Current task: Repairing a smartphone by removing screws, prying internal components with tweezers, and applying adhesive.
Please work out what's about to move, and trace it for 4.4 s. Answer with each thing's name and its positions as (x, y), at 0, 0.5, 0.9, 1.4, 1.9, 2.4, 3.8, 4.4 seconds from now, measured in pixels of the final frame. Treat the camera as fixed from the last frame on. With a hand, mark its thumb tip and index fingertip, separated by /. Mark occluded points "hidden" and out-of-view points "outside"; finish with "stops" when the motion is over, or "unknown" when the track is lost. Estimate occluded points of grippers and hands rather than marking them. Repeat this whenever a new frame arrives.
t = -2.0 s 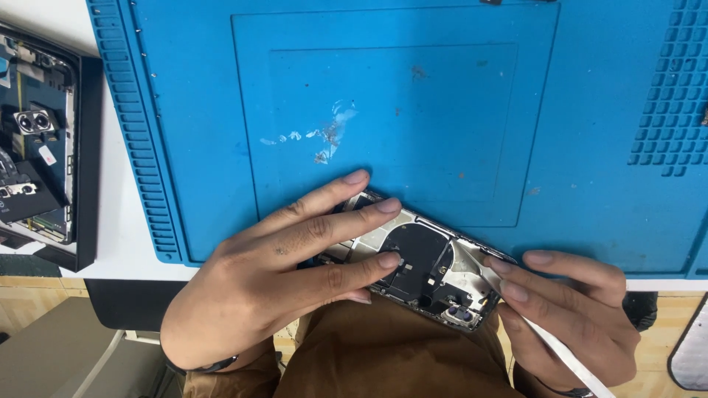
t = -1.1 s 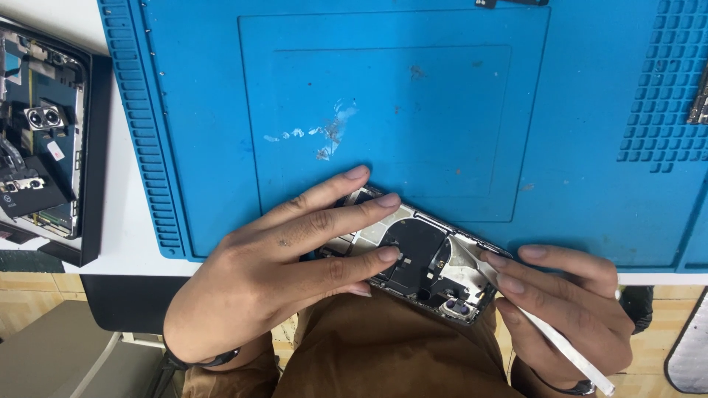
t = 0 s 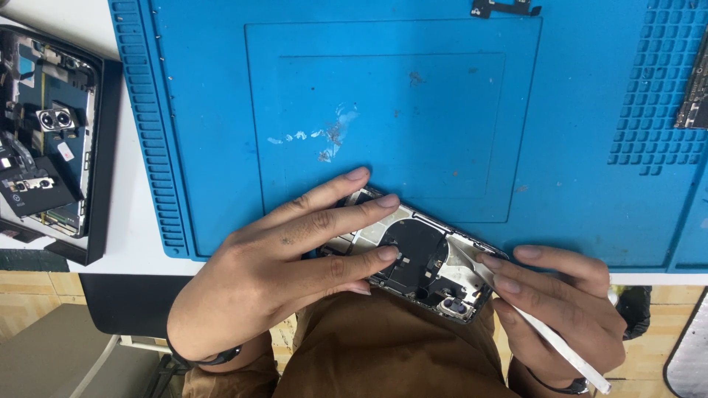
open smartphone housing with black charging coil: (409, 255) (411, 256) (413, 257) (437, 281) (471, 291) (464, 285) (470, 291) (469, 295)
long silver tweezers: (534, 323) (528, 327) (523, 330) (570, 379) (511, 379) (497, 371) (507, 368) (508, 370)
left hand: (365, 284)/(391, 251) (372, 285)/(392, 259) (376, 285)/(394, 258) (407, 325)/(412, 274) (458, 341)/(408, 302) (453, 341)/(418, 298) (460, 348)/(416, 298) (462, 349)/(413, 301)
right hand: (500, 292)/(497, 281) (502, 297)/(500, 281) (497, 295)/(496, 280) (525, 348)/(529, 319) (492, 346)/(494, 321) (482, 330)/(487, 313) (483, 329)/(483, 305) (486, 330)/(477, 308)

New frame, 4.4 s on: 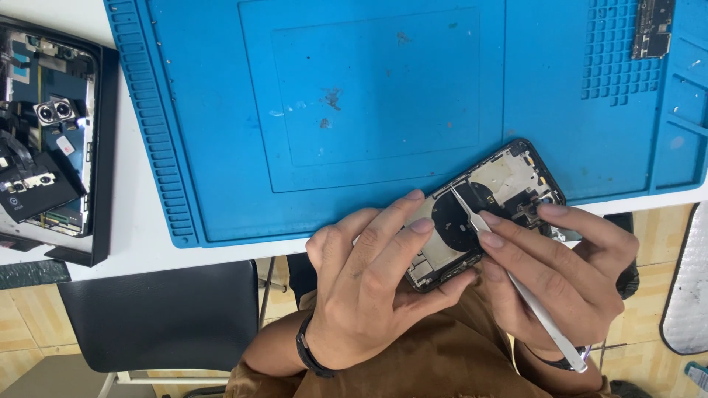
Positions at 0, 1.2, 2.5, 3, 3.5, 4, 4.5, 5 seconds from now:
long silver tweezers: (519, 282) (519, 280) (525, 275) (526, 275) (526, 275) (533, 277) (537, 274) (531, 280)

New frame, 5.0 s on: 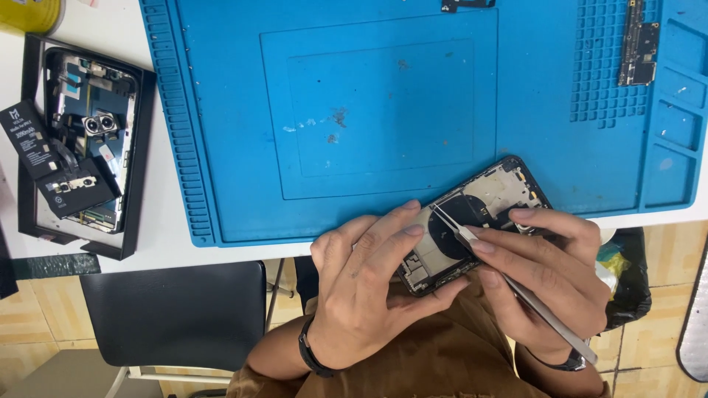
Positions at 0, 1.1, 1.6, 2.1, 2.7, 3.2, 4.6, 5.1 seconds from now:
open smartphone housing with black charging coil: (467, 226) (423, 233) (417, 222) (417, 215) (417, 216) (433, 227) (415, 251) (407, 229)
long silver tweezers: (515, 286) (637, 236) (612, 217) (601, 197) (614, 202) outside outside outside
thin pry tool with orange and black wrapped handle: hidden hidden hidden hidden hidden outside hidden (691, 248)
left hand: (467, 280)/(415, 230) (388, 281)/(384, 198) (387, 266)/(378, 193) (391, 259)/(377, 190) (391, 258)/(377, 193) (400, 271)/(402, 195) (439, 294)/(458, 209) (439, 273)/(437, 179)
right hand: (486, 260)/(480, 246) (583, 227)/(587, 208) (567, 212)/(548, 189) (568, 175)/(548, 189) (568, 180)/(551, 182) outside outside (555, 217)/(535, 204)

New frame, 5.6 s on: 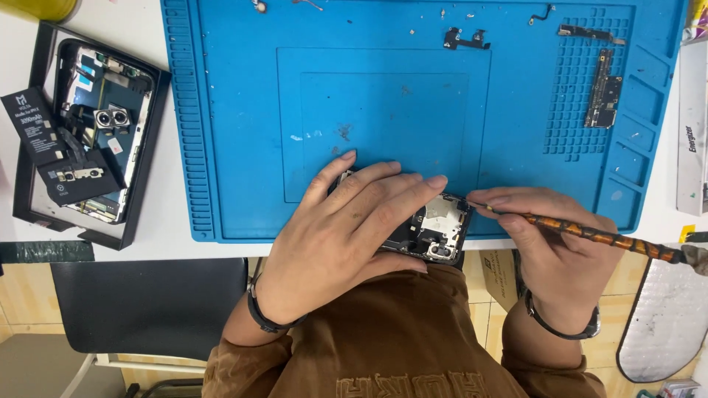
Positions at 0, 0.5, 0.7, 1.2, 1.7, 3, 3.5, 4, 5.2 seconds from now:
thin pry tool with orange and black wrapped handle: (592, 233) (588, 252) (586, 261) (591, 256) (590, 255) (575, 232) (578, 233) (576, 232) (566, 227)
right hand: (506, 212)/(496, 202) (497, 224)/(492, 212) (490, 228)/(488, 216) (494, 225)/(490, 211) (494, 224)/(490, 209) (489, 214)/(492, 199) (494, 215)/(491, 202) (498, 218)/(492, 202) (483, 209)/(482, 193)

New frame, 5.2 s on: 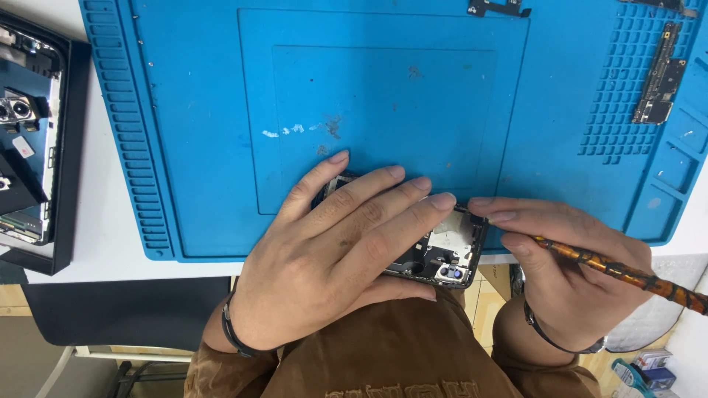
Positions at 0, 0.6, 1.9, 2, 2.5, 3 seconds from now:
thin pry tool with orange and black wrapped handle: (614, 270) (653, 295) outside outside (556, 362) (554, 353)
small squeeze bottle with yellow band: hidden hidden outside outside (540, 302) (541, 298)
right hand: (504, 234)/(503, 211) (514, 252)/(503, 223) outside outside (491, 298)/(546, 268) (495, 289)/(556, 262)

